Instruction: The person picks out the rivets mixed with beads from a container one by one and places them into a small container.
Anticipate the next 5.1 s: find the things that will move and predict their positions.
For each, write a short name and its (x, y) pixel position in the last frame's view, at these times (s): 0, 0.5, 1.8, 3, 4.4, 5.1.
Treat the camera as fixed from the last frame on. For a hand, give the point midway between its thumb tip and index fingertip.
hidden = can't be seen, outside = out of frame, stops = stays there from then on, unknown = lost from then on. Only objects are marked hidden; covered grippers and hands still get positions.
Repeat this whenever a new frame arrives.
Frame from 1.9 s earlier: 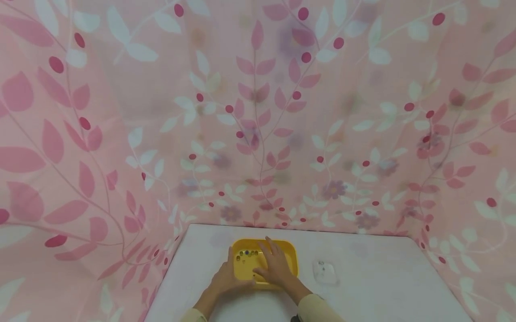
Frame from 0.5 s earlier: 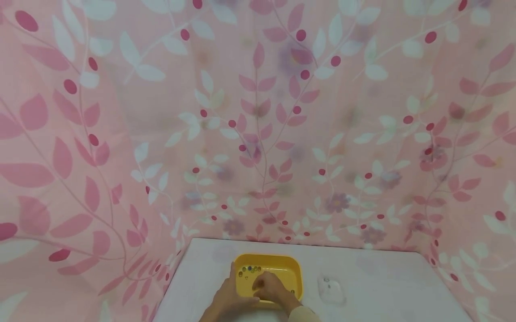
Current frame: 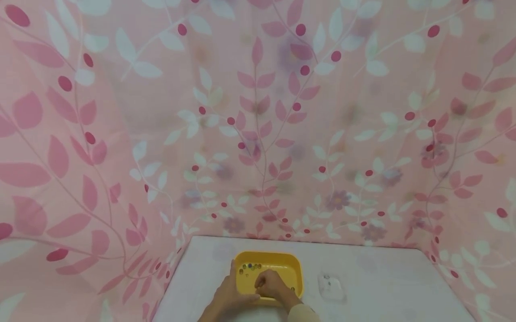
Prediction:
small metal rivet: hidden hidden (258, 280) (271, 268) (323, 271) (331, 278)
right hand: (255, 293) (255, 293) (256, 285) (269, 270) (322, 272) (331, 279)

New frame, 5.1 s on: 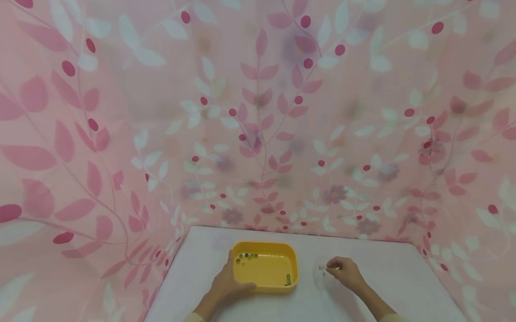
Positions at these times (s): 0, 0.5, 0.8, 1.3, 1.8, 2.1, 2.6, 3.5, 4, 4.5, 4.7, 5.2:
right hand: (326, 270) (326, 272) (325, 271) (326, 253) (332, 251) (330, 253) (319, 250) (289, 251) (274, 252) (260, 257) (257, 258) (247, 264)

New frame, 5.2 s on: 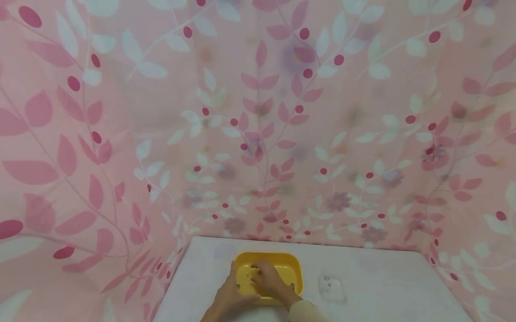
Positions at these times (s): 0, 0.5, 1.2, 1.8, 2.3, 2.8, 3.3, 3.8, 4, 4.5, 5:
small metal rivet: (248, 275) hidden hidden hidden hidden hidden (260, 276) (268, 269) (277, 264) (308, 266) (322, 271)
right hand: (250, 275) (245, 280) (249, 288) (250, 288) (252, 289) (256, 283) (257, 278) (266, 270) (275, 265) (307, 266) (322, 273)

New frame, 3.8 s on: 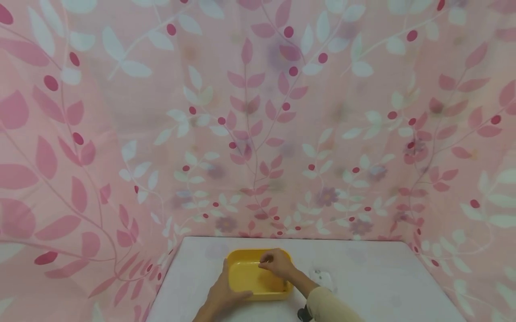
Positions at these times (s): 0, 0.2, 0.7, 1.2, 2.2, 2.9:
small metal rivet: (260, 266) (269, 260) (299, 260) (312, 264) (321, 268) (322, 271)
right hand: (258, 267) (267, 262) (298, 261) (312, 266) (322, 270) (322, 273)

